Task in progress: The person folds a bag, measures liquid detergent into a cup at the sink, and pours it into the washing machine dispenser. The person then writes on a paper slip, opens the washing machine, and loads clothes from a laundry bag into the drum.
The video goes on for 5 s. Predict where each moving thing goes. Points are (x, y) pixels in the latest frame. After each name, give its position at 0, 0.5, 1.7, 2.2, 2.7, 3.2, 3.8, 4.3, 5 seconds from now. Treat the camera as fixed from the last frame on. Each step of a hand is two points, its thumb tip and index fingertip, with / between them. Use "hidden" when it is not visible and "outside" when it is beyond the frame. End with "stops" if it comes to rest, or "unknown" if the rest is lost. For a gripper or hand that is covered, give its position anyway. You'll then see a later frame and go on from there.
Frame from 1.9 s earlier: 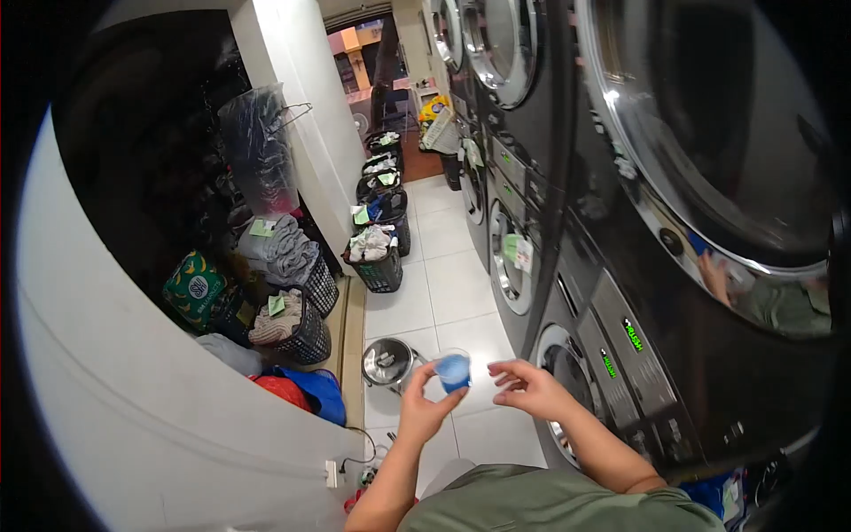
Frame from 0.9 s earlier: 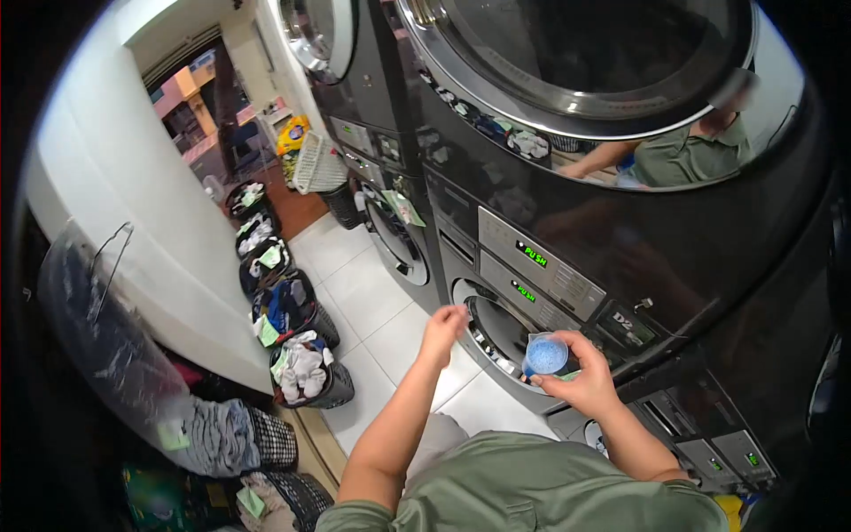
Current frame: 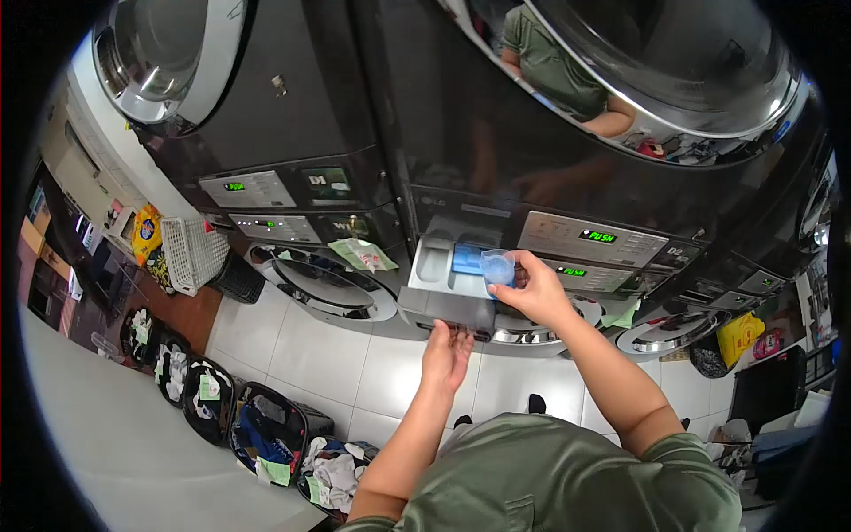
small clear measuring cup: (497, 269) (451, 286) (428, 272) (442, 273) (565, 301) (577, 302) (560, 307) (598, 349) (709, 349)
washer detergent drawer: (451, 286) (453, 307) (453, 316) (452, 311) (454, 278) (464, 258) stops
left hand: (437, 319)/(454, 315) (436, 359)/(449, 358) (434, 357)/(449, 356) (438, 362)/(442, 362) (447, 305)/(445, 314) (459, 244)/(460, 255) (409, 403)/(409, 402) (456, 391)/(454, 390) (555, 420)/(546, 422)
right hand: (494, 290)/(505, 261) (453, 304)/(467, 278) (442, 286)/(433, 275) (450, 291)/(444, 276) (554, 316)/(573, 289) (567, 317)/(585, 291) (549, 320)/(563, 300) (590, 365)/(597, 337) (707, 363)/(710, 342)

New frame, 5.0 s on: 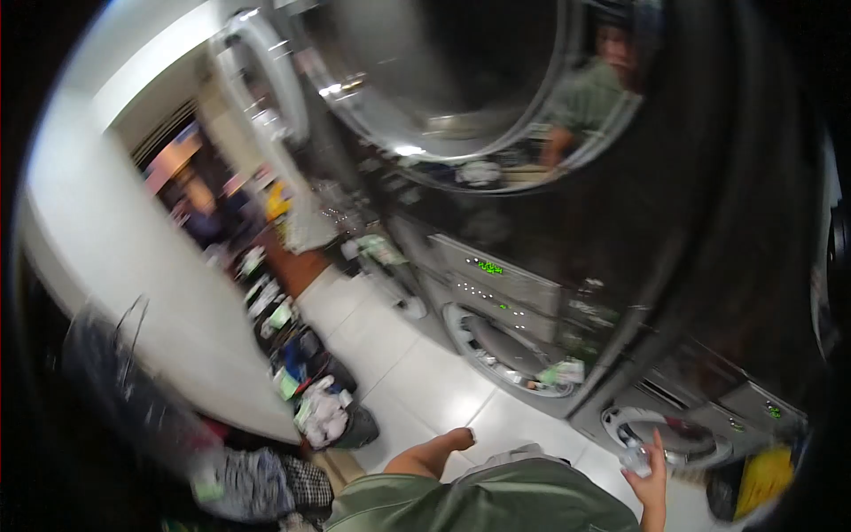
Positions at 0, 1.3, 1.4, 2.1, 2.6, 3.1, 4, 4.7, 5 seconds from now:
left hand: (472, 446)/(466, 444) (707, 508)/(703, 504) (729, 502)/(725, 501) unknown

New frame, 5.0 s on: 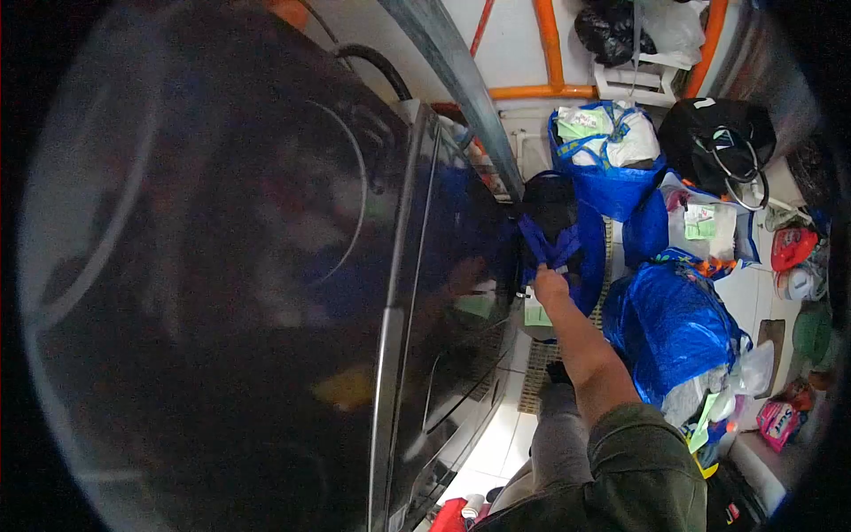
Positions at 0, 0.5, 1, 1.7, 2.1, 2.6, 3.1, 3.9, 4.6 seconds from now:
dark blue tote bag of clothes: (558, 253) (565, 329) (540, 454) (472, 474) (442, 446) stops
clipped green and white paper slips: (537, 310) (537, 310) (537, 310) (537, 310) (537, 310) (537, 310) (537, 310) (410, 420) (433, 425)
left hand: (464, 491)/(466, 489) (428, 531)/(431, 528) outside outside (310, 527)/(312, 522) (287, 481)/(289, 477) (308, 461)/(317, 449) (384, 446)/(392, 451) (395, 452)/(398, 449)
right hand: (535, 279)/(543, 276) (554, 382)/(561, 372) (528, 485)/(537, 487) (443, 504)/(444, 509) (412, 490)/(422, 484) (349, 525)/(359, 523) (373, 512)/(375, 511) (390, 466)/(395, 466) (421, 504)/(429, 505)

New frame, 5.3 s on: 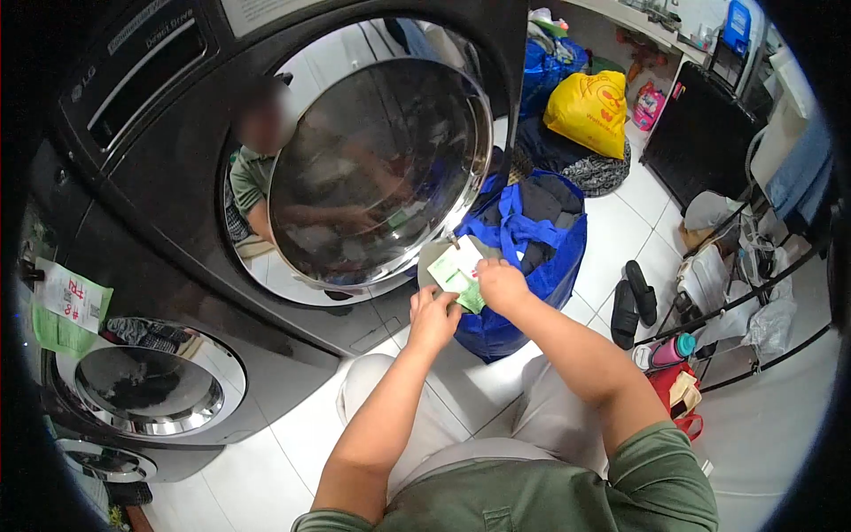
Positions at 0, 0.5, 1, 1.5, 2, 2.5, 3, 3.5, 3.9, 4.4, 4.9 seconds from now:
dark blue tote bag of clothes: (516, 259) (514, 259) (509, 260) (507, 257) (529, 264) (592, 293) (564, 282) (561, 286) (562, 285) (523, 292) (524, 279)
round chrome washer door: (370, 166) (370, 166) (357, 162) (353, 163) (373, 167) (429, 219) (364, 464) outside (196, 473) (573, 425) (573, 425)
left hand: (457, 311)/(454, 299) (453, 304)/(453, 291) (493, 107)/(470, 115) (502, 104)/(487, 111) (533, 129)/(519, 132) (627, 273)/(597, 276) outside outside (149, 531)/(137, 518) outside (465, 247)/(453, 253)
right hand: (485, 280)/(487, 272) (510, 241)/(517, 220) (576, 242)/(567, 226) (568, 259)/(564, 260) (632, 315)/(631, 308) (686, 327)/(684, 324) (617, 300)/(612, 289) (590, 350)/(603, 315) (571, 351)/(582, 338) (491, 363)/(504, 353) (471, 232)/(475, 223)

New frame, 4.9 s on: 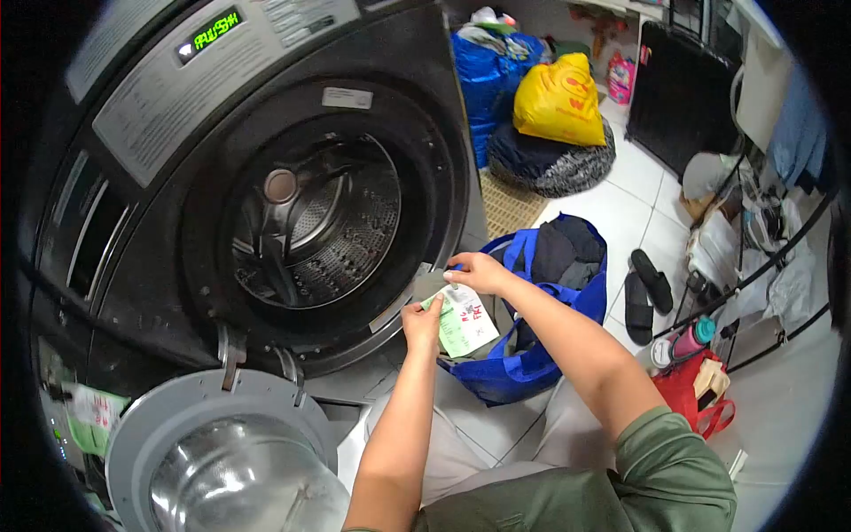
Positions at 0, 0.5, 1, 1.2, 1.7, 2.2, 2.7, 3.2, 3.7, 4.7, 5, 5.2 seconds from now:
clipped green and white paper slips: (460, 319) (457, 316) (499, 400) (514, 405) (517, 407) (519, 409) (556, 415) (568, 419) (574, 412) stops
black pen: hidden hidden (610, 483) (610, 483) (610, 483) (619, 472) (709, 408) (670, 413) stops
left hand: (443, 295)/(434, 301) (464, 296)/(459, 291) (564, 388)/(560, 377) (592, 398)/(586, 386) unknown
right hand: (446, 278)/(451, 265) (472, 276)/(471, 265) (615, 486)/(618, 491) (585, 502)/(594, 502) (577, 492)/(592, 483) (606, 482)/(608, 482) (678, 385)/(675, 385) (617, 403)/(619, 403) (632, 388)/(626, 401) (620, 388)/(621, 405) stops

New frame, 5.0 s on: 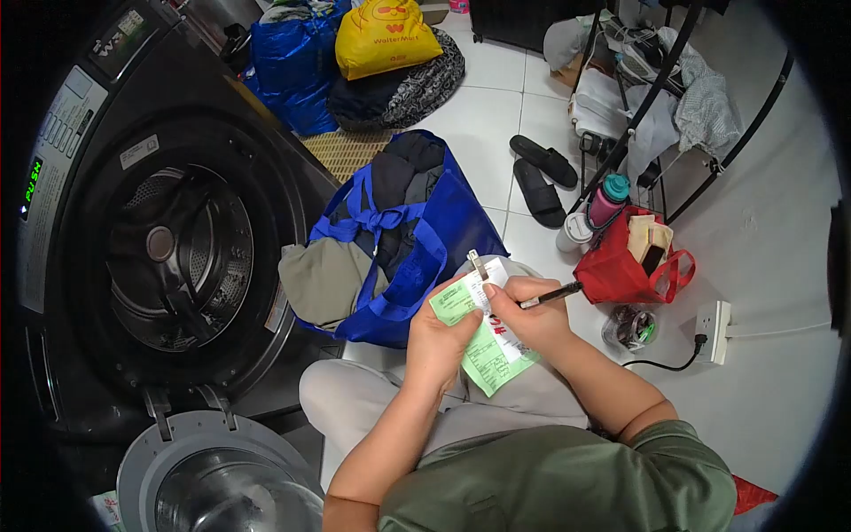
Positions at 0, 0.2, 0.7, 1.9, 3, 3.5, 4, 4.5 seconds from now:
clipped green and white paper slips: (484, 329) (484, 328) (486, 326) outside outside (178, 47) (176, 40) (176, 40)
black pen: (545, 297) (545, 297) (548, 299) hidden hidden hidden (368, 224) (371, 189)
left hand: (481, 312)/(469, 280) (482, 311)/(470, 280) (484, 312)/(474, 286) (289, 274)/(285, 262) (290, 277)/(291, 267) (290, 278)/(295, 269) (379, 271)/(380, 263) (374, 214)/(366, 206)

